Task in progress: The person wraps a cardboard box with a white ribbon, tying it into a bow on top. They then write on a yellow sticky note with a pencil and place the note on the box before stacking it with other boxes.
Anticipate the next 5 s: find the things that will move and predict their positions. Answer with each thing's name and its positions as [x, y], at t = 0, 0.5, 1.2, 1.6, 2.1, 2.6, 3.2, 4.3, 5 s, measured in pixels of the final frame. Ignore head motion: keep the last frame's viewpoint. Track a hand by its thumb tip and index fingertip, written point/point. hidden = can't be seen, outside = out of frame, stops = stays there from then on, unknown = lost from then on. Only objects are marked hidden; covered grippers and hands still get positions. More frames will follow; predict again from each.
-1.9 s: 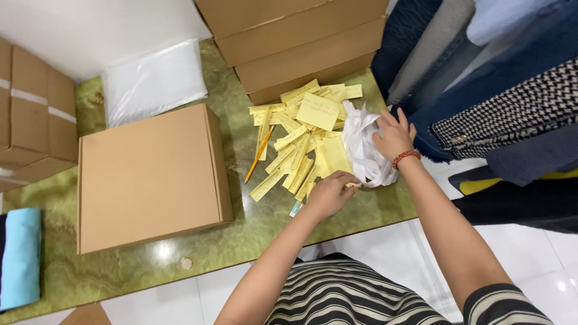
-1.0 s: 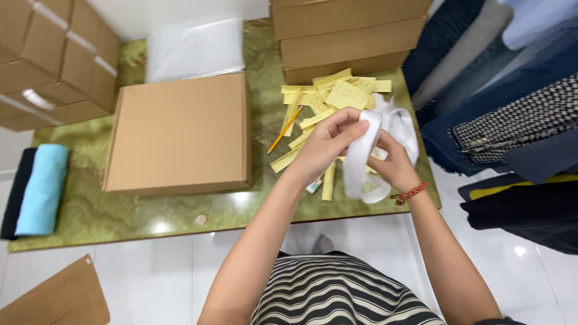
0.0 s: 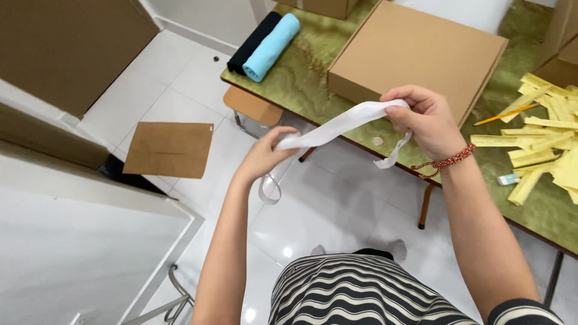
white ribbon: [341, 124] [287, 138] [248, 152] [207, 147] [156, 170] [186, 179] [233, 174] [342, 142] [344, 141]
left hand: [300, 151]/[300, 129] [263, 161]/[275, 169] [192, 104]/[220, 85] [184, 103]/[225, 80] [91, 130]/[135, 88] outside [81, 196]/[91, 177] [336, 146]/[327, 156] [317, 145]/[314, 150]
right hand: [385, 110]/[386, 96] [313, 119]/[315, 103] [294, 196]/[300, 202] [288, 207]/[291, 186] [271, 197]/[272, 191] [321, 171]/[324, 172] [333, 97]/[319, 99] [340, 141]/[330, 126] [371, 131]/[375, 136]

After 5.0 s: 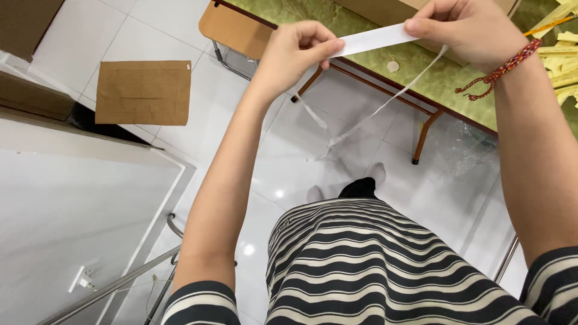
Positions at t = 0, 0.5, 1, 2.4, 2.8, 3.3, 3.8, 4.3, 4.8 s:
white ribbon: [375, 39] [370, 11] [366, 13] outside outside outside outside outside outside
flat cardboard box: [397, 11] [397, 11] [397, 11] [397, 11] [397, 11] [397, 11] [397, 11] outside outside
left hand: [343, 43]/[338, 51] [322, 24]/[318, 36] [312, 24]/[308, 36] outside outside outside outside outside outside

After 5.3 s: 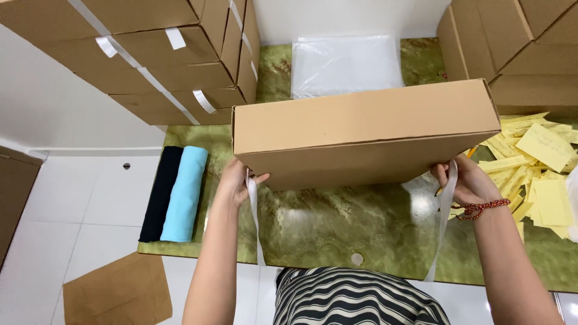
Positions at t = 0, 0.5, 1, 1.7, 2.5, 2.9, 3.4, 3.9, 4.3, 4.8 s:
white ribbon: [447, 199] [271, 198] [326, 189] [350, 185] [343, 191] [344, 184] [345, 174] [343, 163] [345, 170] [350, 163]
left hand: [251, 151]/[256, 149] [254, 175]/[262, 181] [321, 180]/[322, 181] [352, 182]/[347, 182] [339, 185]/[340, 181] [332, 190]/[335, 188] [341, 131]/[367, 113] outside [344, 202]/[339, 177] [349, 164]/[342, 171]
right hand: [447, 151]/[446, 152] [418, 170]/[410, 173] [355, 176]/[355, 184] [350, 178]/[349, 183] [348, 204]/[353, 188] [354, 183]/[354, 187] [351, 178]/[350, 190] [348, 180]/[343, 185] [351, 180]/[345, 183] [349, 176]/[348, 190]

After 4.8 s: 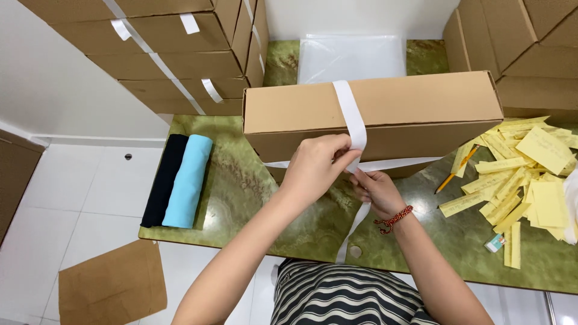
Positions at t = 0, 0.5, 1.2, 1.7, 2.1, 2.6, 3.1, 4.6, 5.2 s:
white ribbon: [356, 153] [349, 153] [349, 159] [347, 155] [343, 160] [326, 180] [262, 219] [323, 185] [335, 186]
flat cardboard box: [370, 126] [370, 126] [370, 126] [370, 126] [365, 131] [339, 150] [295, 177] [336, 185] [336, 185]
left hand: [356, 152]/[348, 158] [361, 125]/[351, 124] [357, 105]/[346, 105] [351, 96]/[357, 63] [367, 153]/[360, 89] [328, 168]/[324, 108] [206, 224]/[219, 143] [313, 247]/[326, 240] [338, 247]/[341, 224]
right hand: [353, 168]/[352, 182] [346, 165]/[339, 173] [340, 186]/[335, 187] [329, 172]/[324, 176] [325, 169]/[323, 173] [324, 198]/[320, 202] [341, 199]/[347, 186] [341, 132]/[331, 127] [346, 199]/[340, 195]

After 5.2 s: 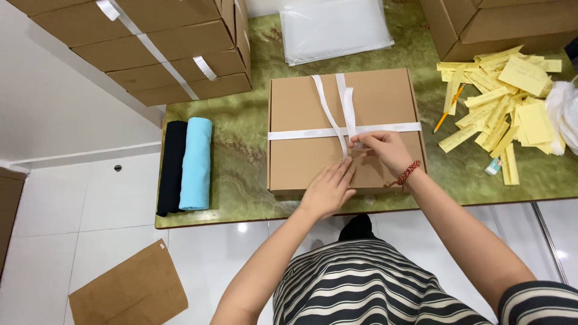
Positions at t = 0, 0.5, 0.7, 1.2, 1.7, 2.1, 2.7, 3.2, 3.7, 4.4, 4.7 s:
white ribbon: [345, 131] [348, 132] [345, 131] [340, 130] [343, 129] [342, 132] [343, 130] [346, 140] [347, 142] [351, 146] [350, 149]
left hand: [356, 189]/[356, 166] [342, 167]/[348, 155] [340, 157]/[343, 148] [334, 137]/[336, 135] [340, 139]/[338, 132] [339, 139]/[337, 130] [335, 141]/[336, 133] [345, 157]/[347, 147] [345, 178]/[348, 163] [351, 184]/[348, 163] [352, 187]/[348, 166]
right hand: [358, 139]/[351, 138] [359, 204]/[351, 204] [362, 190]/[351, 192] [331, 99]/[320, 100] [327, 50]/[322, 38] [347, 86]/[338, 73] [345, 70]/[340, 73] [347, 73]/[347, 78] [347, 100]/[347, 92] [357, 179]/[356, 182] [358, 187]/[357, 190]

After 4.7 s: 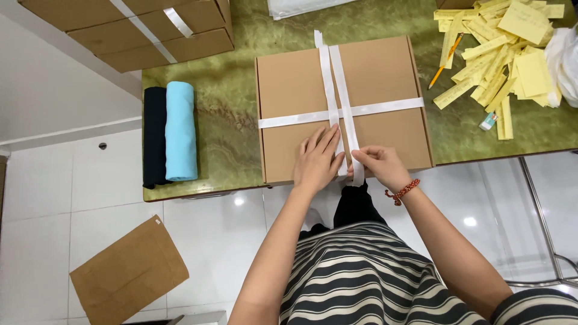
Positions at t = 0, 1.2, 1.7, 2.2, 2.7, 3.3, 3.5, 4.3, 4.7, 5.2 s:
white ribbon: [340, 113] [335, 111] [335, 107] [340, 103] [338, 105] [338, 108] [338, 109] [335, 115] [337, 114] [337, 97]
left hand: [343, 154]/[339, 131] [335, 134]/[327, 113] [334, 132]/[327, 110] [341, 122]/[342, 106] [338, 120]/[336, 103] [336, 119]/[333, 111] [346, 129]/[343, 120] [337, 133]/[336, 128] [339, 184]/[343, 154] [333, 167]/[342, 135]
right hand: [349, 153]/[348, 156] [342, 57]/[340, 65] [338, 61]/[337, 65] [337, 69]/[338, 69] [341, 80]/[340, 80] [339, 85]/[338, 89] [341, 89]/[339, 95] [343, 133]/[335, 124] [354, 116]/[351, 122] [365, 153]/[357, 157]

